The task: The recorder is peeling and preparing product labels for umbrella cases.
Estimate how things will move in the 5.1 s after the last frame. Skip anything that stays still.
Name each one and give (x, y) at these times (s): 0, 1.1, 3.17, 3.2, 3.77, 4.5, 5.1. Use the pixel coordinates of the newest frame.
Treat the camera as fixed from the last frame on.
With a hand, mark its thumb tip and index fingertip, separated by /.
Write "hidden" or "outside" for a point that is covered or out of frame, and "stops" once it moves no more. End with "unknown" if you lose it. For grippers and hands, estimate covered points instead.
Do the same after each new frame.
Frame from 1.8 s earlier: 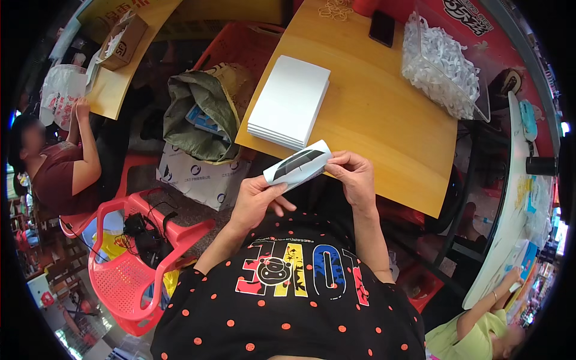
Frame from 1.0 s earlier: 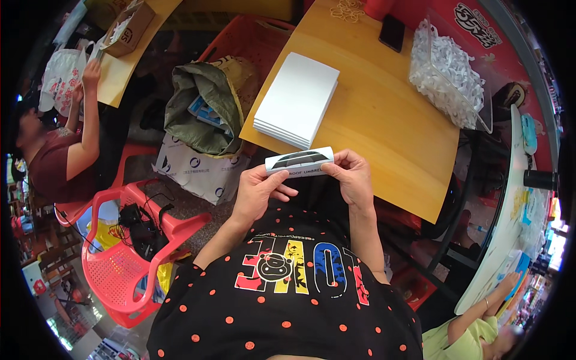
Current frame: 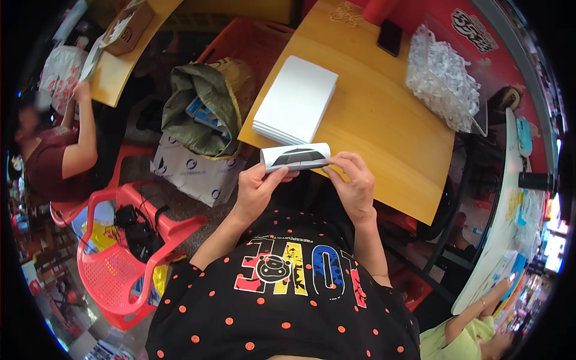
printed umbrella label sleeve: (295, 157) (331, 163) (325, 171) (325, 172) (324, 172) (329, 168) (331, 163)
white adhesive backing strip: hidden hidden hidden hidden hidden (354, 185) (490, 100)
left hand: (284, 168)/(289, 161) (330, 186)/(333, 173) (319, 191)/(323, 182) (320, 191)/(324, 183) (319, 192)/(324, 183) (323, 186)/(325, 176) (317, 173)/(324, 168)
right hand: (329, 169)/(332, 159) (358, 182)/(364, 181) (366, 182)/(363, 181) (364, 182)/(362, 180) (353, 183)/(353, 187) (354, 192)/(363, 185) (491, 103)/(496, 105)

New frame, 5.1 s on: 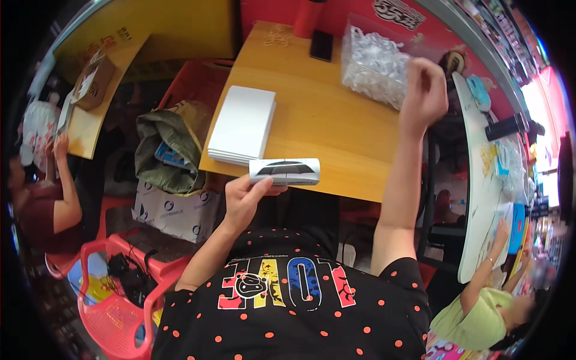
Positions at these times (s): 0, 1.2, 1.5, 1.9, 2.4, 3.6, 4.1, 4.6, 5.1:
printed umbrella label sleeve: (284, 172) (270, 169) (276, 176) (278, 190) (249, 220) (174, 166) (174, 166) hidden hidden
green and yellow woven sack: (173, 148) (173, 148) (173, 148) (173, 148) (173, 148) (174, 147) (163, 139) (162, 125) (167, 133)
left hand: (268, 180)/(275, 176) (252, 173)/(260, 169) (267, 186)/(268, 179) (263, 203)/(266, 200) (221, 235)/(223, 240) (166, 183)/(162, 183) (138, 157)/(141, 163) (115, 142)/(119, 143) (174, 138)/(184, 132)
right hand: (410, 64)/(415, 63) (292, 175)/(289, 167) (285, 184)/(287, 175) (288, 202)/(286, 194) (266, 230)/(273, 235) (189, 185)/(186, 176) (175, 138)/(184, 134) (170, 125)/(188, 114) (186, 157)/(186, 136)

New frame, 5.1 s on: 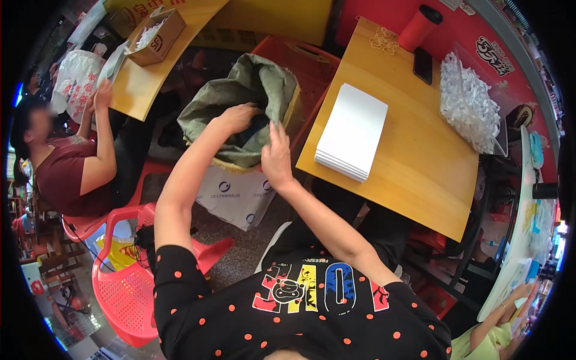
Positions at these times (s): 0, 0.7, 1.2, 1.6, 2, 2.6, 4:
green and yellow woven sack: (240, 110) (241, 97) (231, 95) (229, 104) (227, 106) (227, 110) (248, 119)
left hand: (249, 117)/(261, 112) (235, 97)/(233, 97) (204, 150)/(215, 136) (204, 145)/(205, 141) (192, 142)/(203, 129) (197, 114)/(201, 108) (333, 207)/(334, 209)
right hand: (270, 146)/(274, 122) (255, 151)/(268, 123) (244, 130)/(251, 107) (385, 137)/(418, 107) (434, 136)/(434, 122) (446, 155)/(426, 160) (360, 173)/(360, 166)

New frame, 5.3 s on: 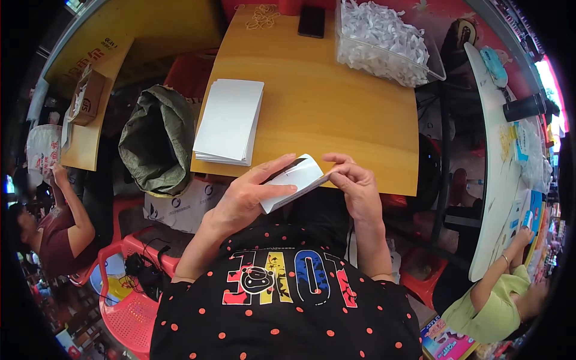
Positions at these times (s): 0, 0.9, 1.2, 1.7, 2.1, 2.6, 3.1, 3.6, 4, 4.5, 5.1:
printed umbrella label sleeve: (293, 183) (285, 168) (282, 166) (280, 166) (278, 165) (277, 166) (279, 168) (275, 169) (275, 168) (263, 164) (273, 159)
left hand: (279, 198)/(297, 190) (263, 189)/(274, 181) (265, 183)/(273, 177) (260, 175)/(270, 170) (258, 172)/(269, 167) (257, 172)/(270, 169) (258, 171)/(273, 167) (254, 172)/(271, 168) (271, 177)/(275, 170) (260, 175)/(264, 165) (271, 175)/(271, 163)
right hand: (332, 177)/(327, 175) (321, 167)/(321, 163) (316, 166)/(320, 164) (313, 166)/(314, 154) (310, 165)/(310, 155) (309, 163)/(308, 158) (308, 165)/(308, 160) (299, 169)/(296, 163) (299, 168)/(298, 164) (301, 169)/(304, 157) (306, 173)/(306, 167)

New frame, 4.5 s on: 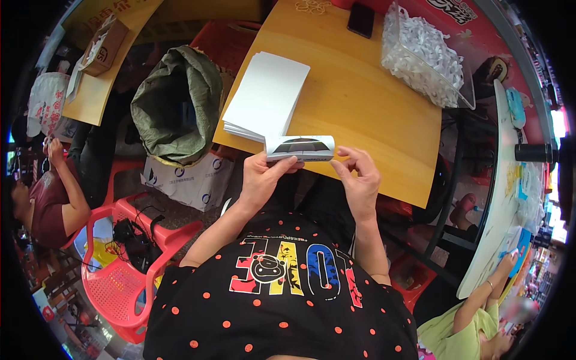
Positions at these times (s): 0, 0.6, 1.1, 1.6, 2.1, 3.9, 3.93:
printed umbrella label sleeve: (300, 148) (312, 146) (317, 141) (314, 143) (312, 147) (309, 148) (307, 147)
white adhesive backing strip: hidden hidden hidden (337, 152) (335, 156) (440, 25) (435, 29)
left hand: (294, 159)/(298, 150) (306, 161)/(309, 149) (314, 156)/(316, 143) (310, 158)/(310, 147) (304, 163)/(308, 151) (298, 158)/(303, 147) (296, 156)/(301, 146)
right hand: (335, 162)/(341, 151) (339, 166)/(343, 161) (344, 158)/(348, 153) (341, 157)/(346, 153) (345, 157)/(343, 154) (444, 43)/(446, 41) (446, 40)/(449, 37)

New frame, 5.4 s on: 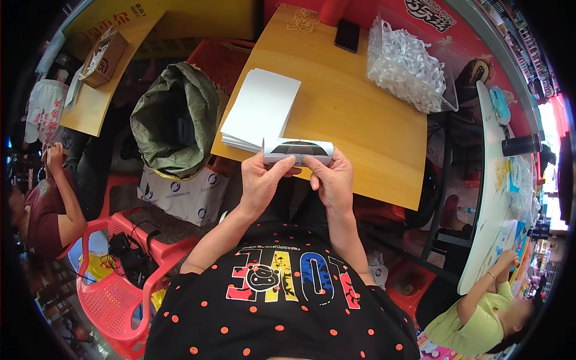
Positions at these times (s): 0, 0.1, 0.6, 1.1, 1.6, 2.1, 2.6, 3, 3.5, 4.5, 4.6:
printed umbrella label sleeve: (299, 152) (299, 152) (301, 154) (256, 172) hidden hidden hidden hidden hidden hidden hidden
printed umbrella label sleeve: (261, 107) (261, 107) (261, 107) (261, 107) (261, 107) (261, 111) (250, 178) (283, 181) (302, 163) (293, 166) (293, 167)
left hand: (291, 159)/(294, 152) (291, 158)/(294, 154) (276, 152)/(282, 158) (225, 172)/(224, 183) (176, 149)/(166, 146) (188, 155)/(191, 149) (219, 149)/(241, 146) (265, 190)/(281, 177) (255, 169)/(263, 154) (282, 175)/(287, 171) (280, 175)/(286, 171)
right hand: (309, 158)/(312, 148) (310, 158)/(313, 147) (324, 157)/(319, 153) (297, 165)/(292, 174) (274, 153)/(272, 132) (275, 152)/(271, 143) (295, 207)/(287, 198) (327, 177)/(325, 174) (334, 165)/(335, 162) (325, 166)/(326, 163) (324, 168)/(325, 166)

